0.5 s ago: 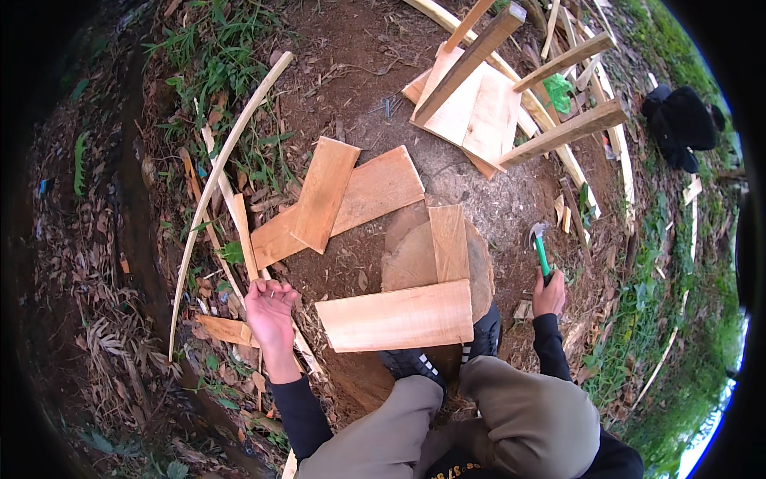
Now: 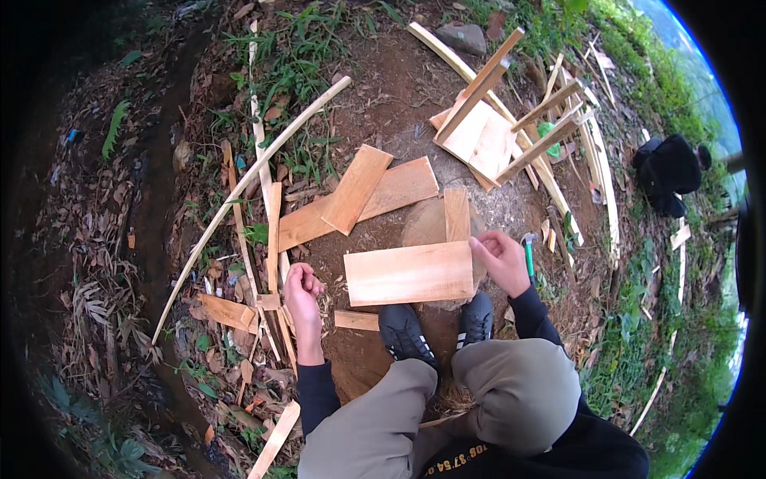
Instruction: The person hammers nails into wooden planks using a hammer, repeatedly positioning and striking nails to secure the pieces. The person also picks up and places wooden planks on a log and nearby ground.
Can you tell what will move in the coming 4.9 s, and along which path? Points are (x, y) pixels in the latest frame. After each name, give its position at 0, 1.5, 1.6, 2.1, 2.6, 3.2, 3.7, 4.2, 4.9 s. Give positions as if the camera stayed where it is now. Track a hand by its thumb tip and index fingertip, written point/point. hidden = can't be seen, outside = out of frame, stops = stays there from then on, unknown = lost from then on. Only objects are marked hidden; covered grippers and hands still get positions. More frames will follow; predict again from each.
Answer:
wide wooden plank with narrow board nailed on: (410, 273) (392, 276) (397, 275) (392, 273) (402, 274) (400, 274) (405, 261) (458, 243) (461, 202)
left hand: (295, 268)/(310, 270) (339, 288)/(342, 294) (345, 286)/(347, 296) (337, 282)/(341, 287) (350, 282)/(347, 294) (343, 286)/(345, 291) (334, 278)/(338, 266) (324, 263)/(338, 273) (513, 63)/(514, 67)
right hand: (473, 245)/(482, 243) (407, 217)/(434, 183) (419, 216)/(445, 187) (446, 268)/(464, 268) (455, 279)/(457, 278) (463, 275)/(455, 274) (481, 261)/(468, 256) (527, 258)/(514, 250) (542, 240)/(531, 226)

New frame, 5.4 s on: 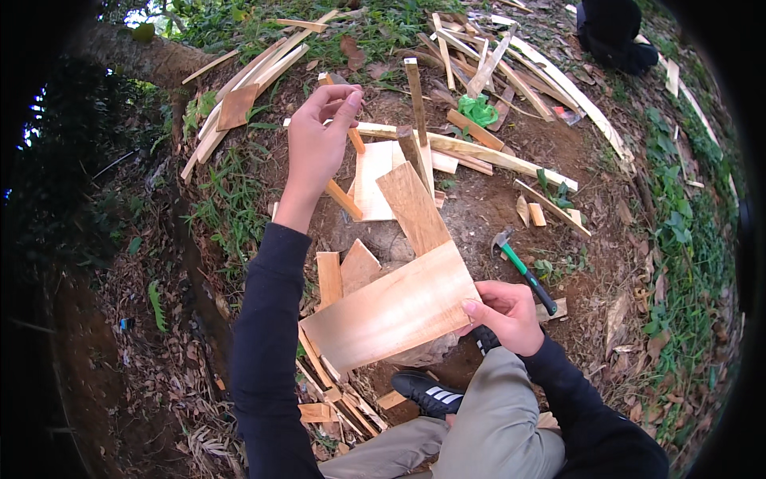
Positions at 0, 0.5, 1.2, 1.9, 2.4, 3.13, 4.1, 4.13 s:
wide wooden plank with narrow board nailed on: (395, 309) (413, 310) (418, 305) (412, 221) (385, 224) (373, 229) (411, 87) (409, 87)
left hand: (357, 94)/(360, 91) (396, 111)/(396, 107) (399, 118)/(394, 108) (404, 121)/(402, 116) (401, 124)/(399, 116) (400, 125)/(397, 117) (406, 119)/(407, 111) (407, 118)/(408, 109)
right hand: (467, 305)/(456, 290) (486, 308)/(472, 294) (491, 306)/(477, 293) (526, 188)/(504, 192) (481, 193)/(464, 201) (472, 195)/(456, 206) (517, 118)/(496, 113) (507, 118)/(487, 113)

